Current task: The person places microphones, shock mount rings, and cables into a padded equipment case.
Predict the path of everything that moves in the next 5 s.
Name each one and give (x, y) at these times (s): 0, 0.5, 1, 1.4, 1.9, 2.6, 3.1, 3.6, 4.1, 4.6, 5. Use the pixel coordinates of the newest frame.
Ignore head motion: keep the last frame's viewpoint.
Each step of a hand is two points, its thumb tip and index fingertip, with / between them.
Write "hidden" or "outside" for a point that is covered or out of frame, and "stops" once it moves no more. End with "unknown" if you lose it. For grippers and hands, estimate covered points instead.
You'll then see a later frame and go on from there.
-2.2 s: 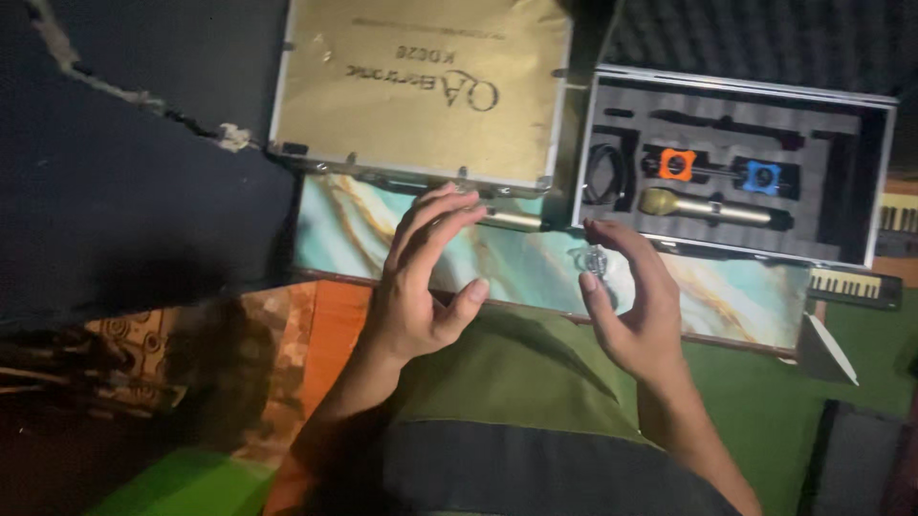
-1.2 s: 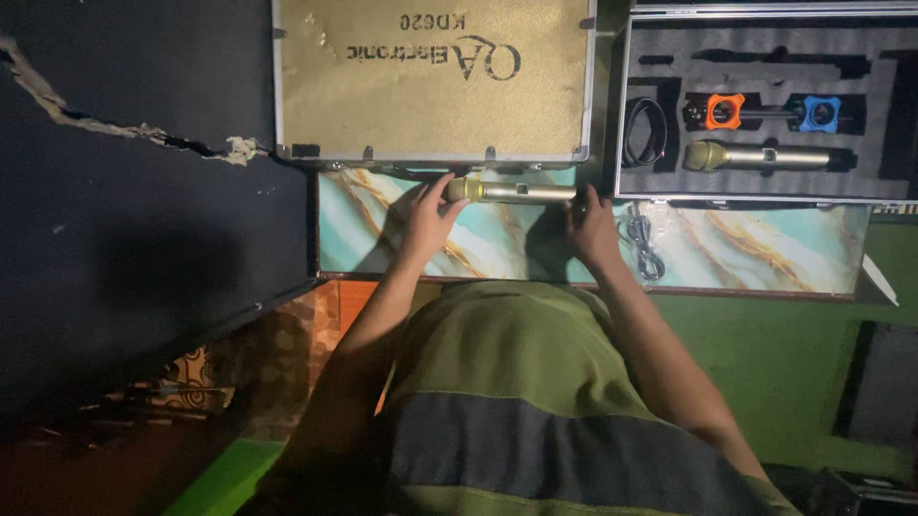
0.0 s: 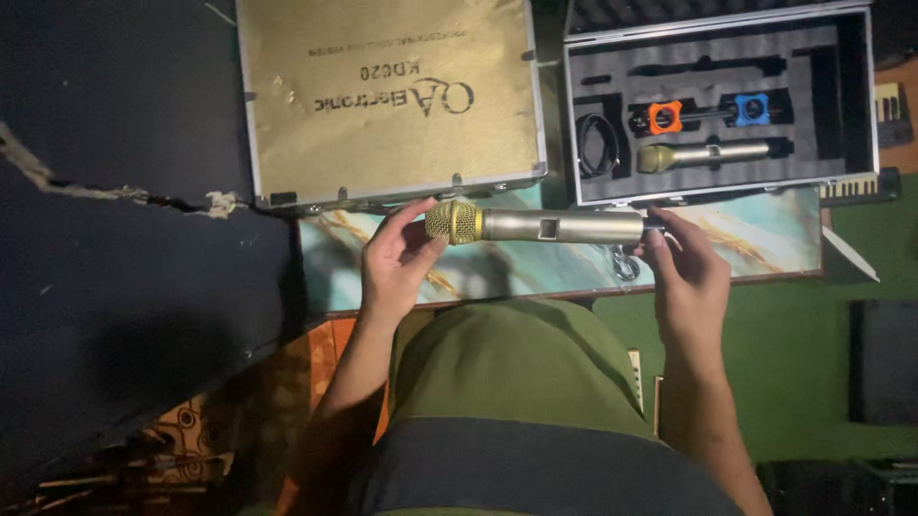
gold and silver wireless microphone: (545, 226) (596, 222) (726, 216) (806, 212) (776, 167) (717, 101) (709, 102) (708, 101) (699, 68) stops
left hand: (443, 241)/(430, 200) (498, 230)/(488, 187) (644, 225)/(639, 185) (743, 234)/(740, 189) (742, 178)/(741, 133) (686, 101)/(684, 69) (680, 97)/(679, 77) (683, 92)/(677, 81) (837, 125)/(840, 86) (905, 241)/(906, 188) (805, 257)/(801, 205)
right hand: (654, 234)/(654, 210) (709, 237)/(707, 213) (863, 233)/(856, 209) outside (884, 172)/(882, 154) (803, 102)/(810, 77) (803, 97)/(797, 82) (790, 109)/(796, 82) outside outside (899, 247)/(911, 205)

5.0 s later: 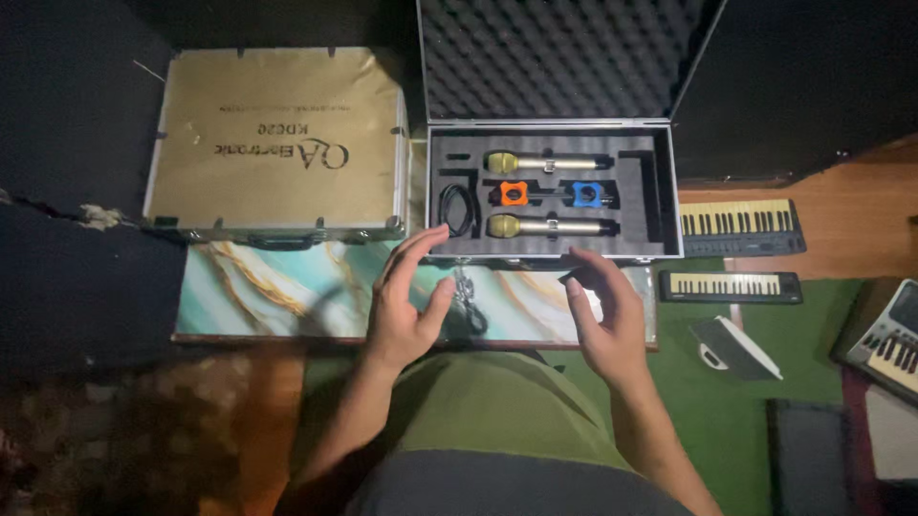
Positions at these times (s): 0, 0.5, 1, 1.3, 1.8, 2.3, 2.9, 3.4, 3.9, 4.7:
black cable in clear plastic bag: (468, 301) (468, 301) (467, 299) (469, 299) (461, 287) (437, 278) (457, 281) (555, 265) (663, 251) (651, 205)
left hand: (449, 278)/(439, 237) (426, 267)/(427, 248) (463, 277)/(451, 270) (459, 283)/(455, 277) (430, 279)/(436, 256) (399, 269)/(406, 248) (442, 255)/(448, 242) (543, 279)/(543, 267) (646, 263)/(644, 253) (642, 221)/(636, 214)
right hand: (571, 286)/(576, 252) (517, 290)/(527, 265) (476, 321)/(490, 308) (484, 318)/(490, 309) (495, 299)/(491, 291) (474, 295)/(469, 287) (464, 301)/(467, 293) (567, 280)/(564, 269) (685, 262)/(691, 251) (659, 227)/(666, 213)

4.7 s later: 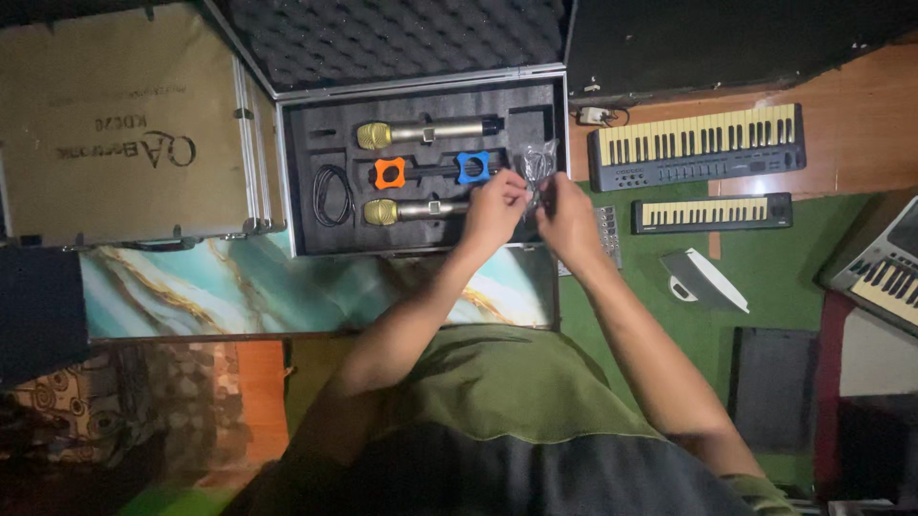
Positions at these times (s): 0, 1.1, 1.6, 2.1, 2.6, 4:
black cable in clear plastic bag: (535, 175) (534, 156) (519, 169) stops
left hand: (528, 193)/(523, 185) (521, 219)/(522, 185) (435, 240)/(420, 192) (262, 421)/(250, 304) (250, 419)/(233, 316) (127, 310)/(130, 244)
right hand: (542, 203)/(549, 186) (532, 182)/(536, 156) (517, 225)/(525, 184) (521, 340)/(528, 275) (520, 336)/(521, 276) (368, 321)/(377, 268)

